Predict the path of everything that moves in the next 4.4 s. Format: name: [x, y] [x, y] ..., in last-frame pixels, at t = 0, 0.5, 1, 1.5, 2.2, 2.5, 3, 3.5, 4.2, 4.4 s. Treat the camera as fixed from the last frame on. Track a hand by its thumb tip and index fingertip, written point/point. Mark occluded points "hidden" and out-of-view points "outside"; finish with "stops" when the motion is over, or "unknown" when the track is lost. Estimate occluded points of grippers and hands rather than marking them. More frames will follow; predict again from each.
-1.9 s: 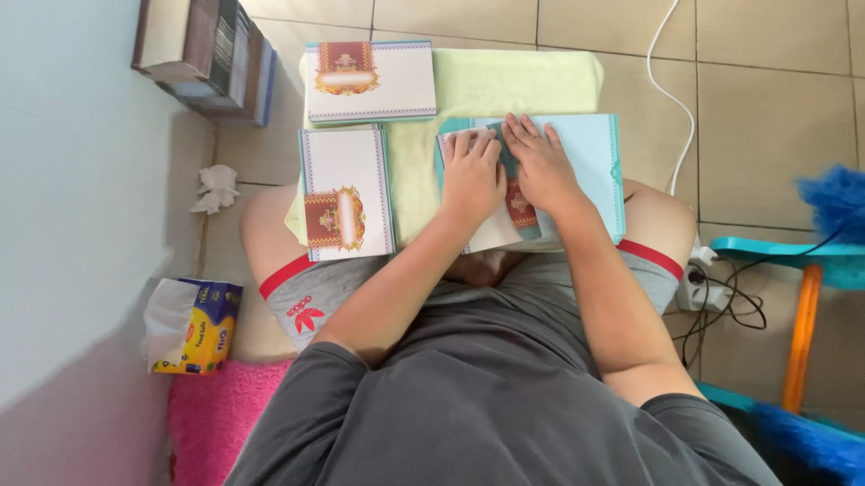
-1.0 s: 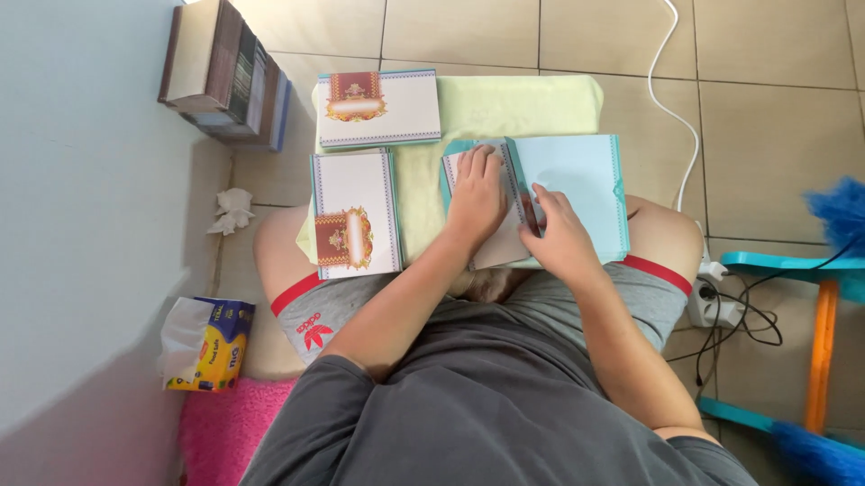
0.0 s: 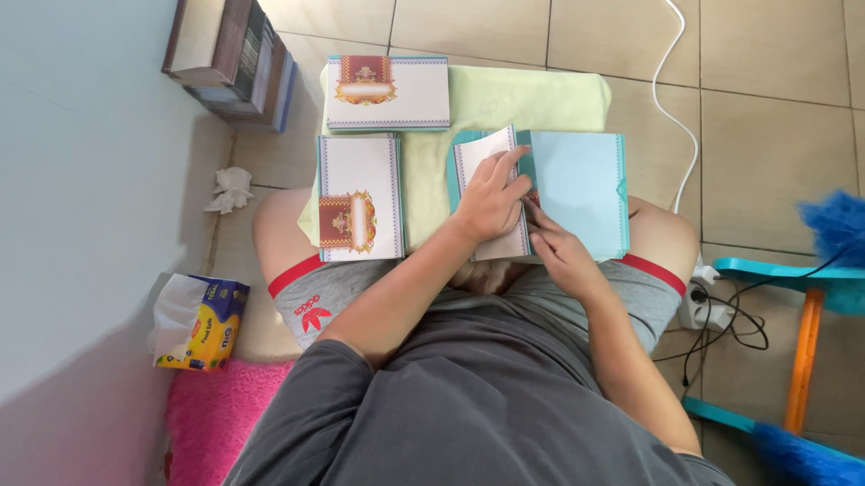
left hand: [517, 186]/[529, 184] [510, 178]/[509, 156] [510, 179]/[509, 159] [512, 178]/[508, 156] [512, 177]/[505, 152] [508, 177]/[504, 153] [510, 176]/[504, 154] [508, 171]/[501, 147] [515, 214]/[518, 174] [495, 252]/[519, 203]
right hand: [537, 233]/[518, 224] [533, 229]/[526, 199] [536, 245]/[529, 211] [523, 186]/[519, 154] [518, 176]/[519, 141] [531, 229]/[528, 194] [517, 174]/[516, 140] [518, 198]/[517, 166] [528, 250]/[525, 224] [547, 232]/[534, 226]

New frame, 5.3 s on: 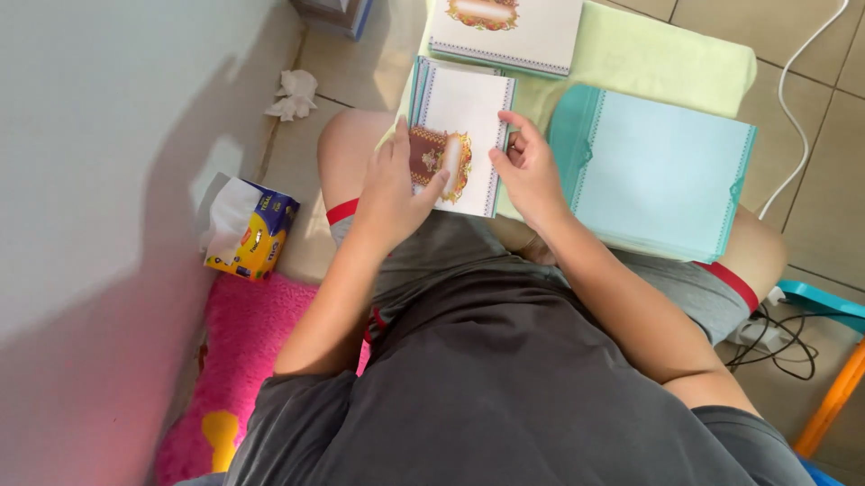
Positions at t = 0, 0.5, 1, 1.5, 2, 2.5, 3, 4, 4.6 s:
white and teal invitation card: [459, 140] [452, 135] [431, 135] stops
white and teal invitation card: [651, 173] [651, 173] [649, 161] [655, 153] [628, 144] [597, 151] [588, 154] [595, 159] [589, 150]
left hand: [449, 173]/[409, 120] [440, 167]/[413, 119] [632, 174]/[642, 141] [641, 183]/[658, 138] [607, 125]/[610, 87] [625, 163]/[642, 122] [624, 157]/[644, 120] [632, 151]/[645, 102] [622, 144]/[640, 98]
right hand: [492, 156]/[503, 110] [459, 176]/[473, 126] [707, 202]/[730, 178] [708, 208]/[750, 179] [640, 198]/[642, 172] [641, 211]/[633, 180] [637, 178]/[636, 141] [637, 192]/[641, 153] [629, 201]/[634, 164]

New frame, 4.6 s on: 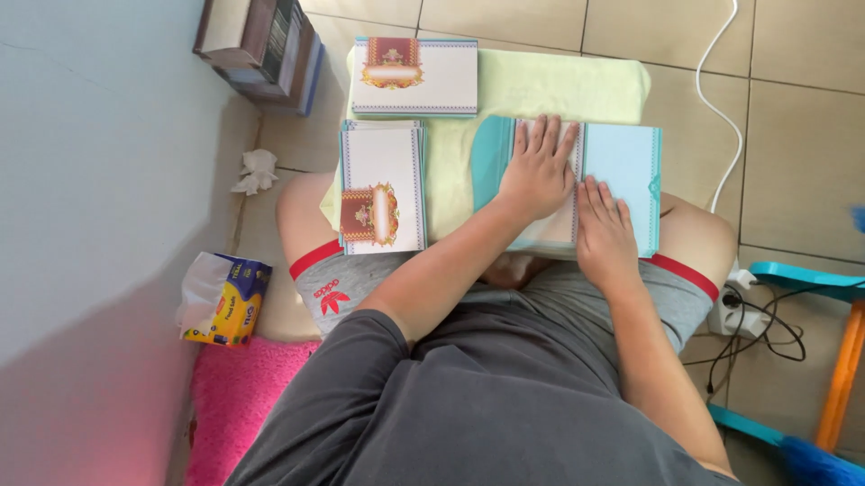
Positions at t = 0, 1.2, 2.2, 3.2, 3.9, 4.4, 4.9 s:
white and teal invitation card: [534, 182] [537, 181] [537, 184] [546, 189] [568, 172] [525, 192] [525, 195]
left hand: [564, 171]/[571, 129] [569, 159]/[571, 123] [570, 157]/[565, 120] [562, 163]/[579, 123] [521, 157]/[514, 131] [533, 181]/[555, 146] [542, 194]/[551, 163]
right hand: [583, 222]/[580, 186] [590, 184]/[590, 148] [583, 230]/[581, 194] [588, 230]/[602, 198] [602, 196]/[615, 168] [558, 216]/[565, 191] [563, 205]/[553, 168]

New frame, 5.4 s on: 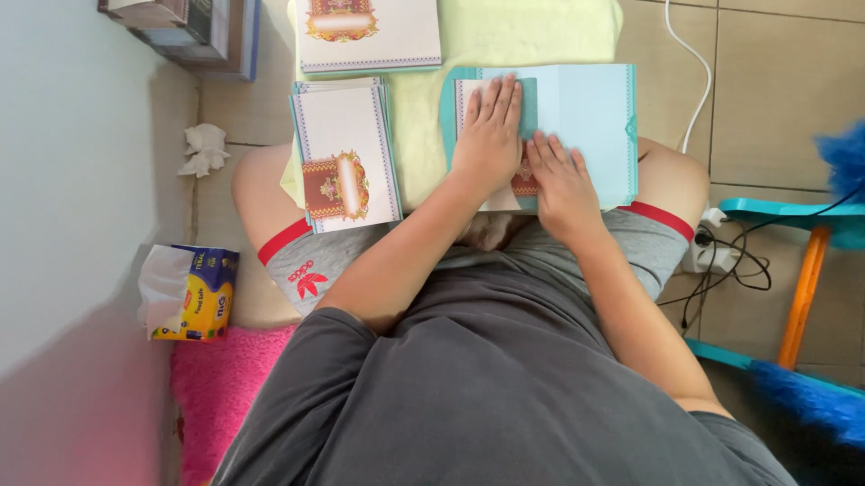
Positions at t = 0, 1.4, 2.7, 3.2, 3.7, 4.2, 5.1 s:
white and teal invitation card: [497, 144] [496, 147] [497, 142] [496, 146] [496, 147] [485, 154] [374, 146]
left hand: [522, 134]/[513, 86] [503, 128]/[508, 103] [525, 132]/[518, 89] [522, 135]/[509, 91] [519, 134]/[511, 89] [519, 229]/[530, 158] [365, 196]/[338, 140]
right hand: [539, 180]/[530, 141] [532, 190]/[553, 131] [528, 133]/[530, 96] [531, 179]/[529, 142] [532, 184]/[533, 145] [560, 168]/[532, 168] [459, 172]/[454, 140]

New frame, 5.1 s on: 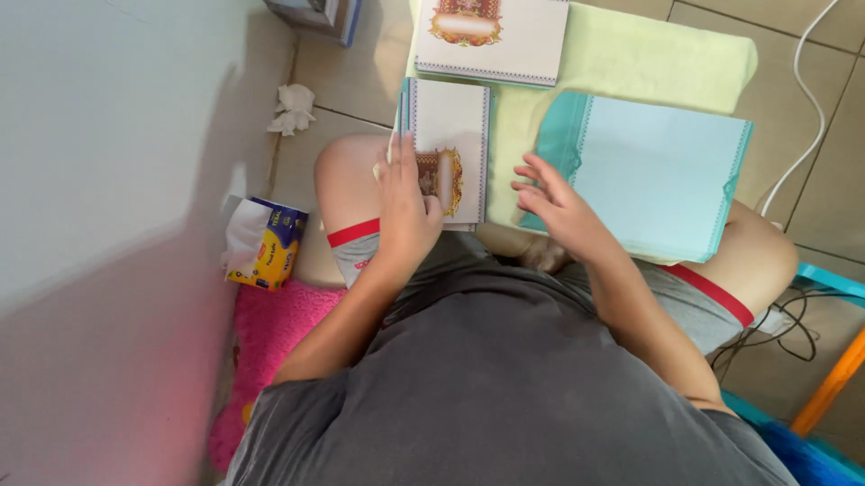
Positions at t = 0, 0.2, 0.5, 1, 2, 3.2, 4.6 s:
stack of folded invitation cards: [442, 155] [442, 155] [432, 149] [688, 168] [707, 148] [692, 172] [492, 7]
left hand: [424, 198]/[409, 139] [416, 174]/[384, 137] [410, 154]/[393, 133] [645, 178]/[674, 170] [591, 155]/[625, 127] [601, 177]/[603, 167] outside
right hand: [526, 197]/[528, 159] [490, 173]/[495, 146] [474, 171]/[473, 150] [682, 208]/[685, 194] [697, 189]/[731, 153] [669, 182]/[671, 166] [541, 31]/[549, 3]

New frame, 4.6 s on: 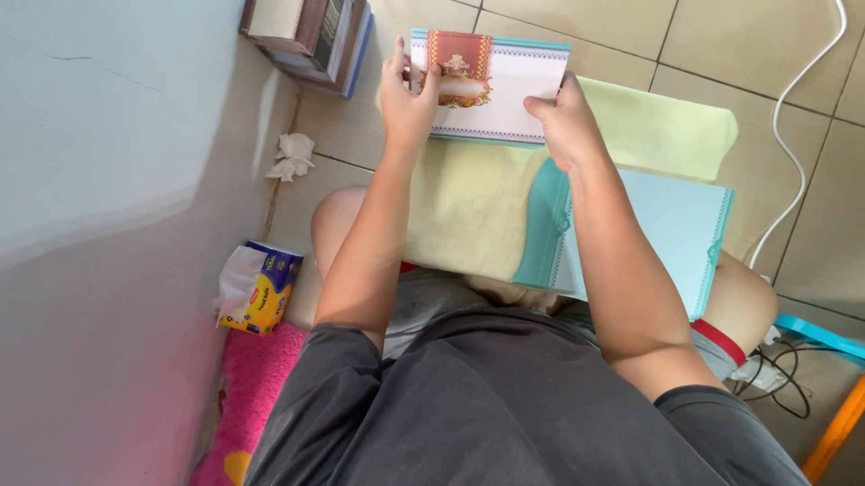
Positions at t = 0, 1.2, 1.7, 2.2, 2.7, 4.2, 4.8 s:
stack of folded invitation cards: [488, 88] [653, 233] [642, 230] [527, 151] [486, 94] [483, 103] [483, 103]
stack of folded invitation cards: [484, 99] [646, 211] [639, 209] [528, 138] [485, 100] [481, 111] [481, 111]
stack of unfolded light blue cards: [624, 239] [624, 239] [624, 239] [624, 239] [624, 239] [623, 249] [602, 222]
left hand: [438, 68]/[405, 42] [581, 230]/[587, 188] [573, 232]/[590, 178] [479, 134]/[465, 102] [446, 81]/[410, 60] [525, 247]/[520, 222] [517, 216]/[498, 193]
right hand: [535, 101]/[542, 75] [588, 250]/[613, 194] [665, 263]/[678, 214] [582, 175]/[587, 139] [552, 127]/[551, 104] [693, 289]/[709, 272] [667, 257]/[685, 236]

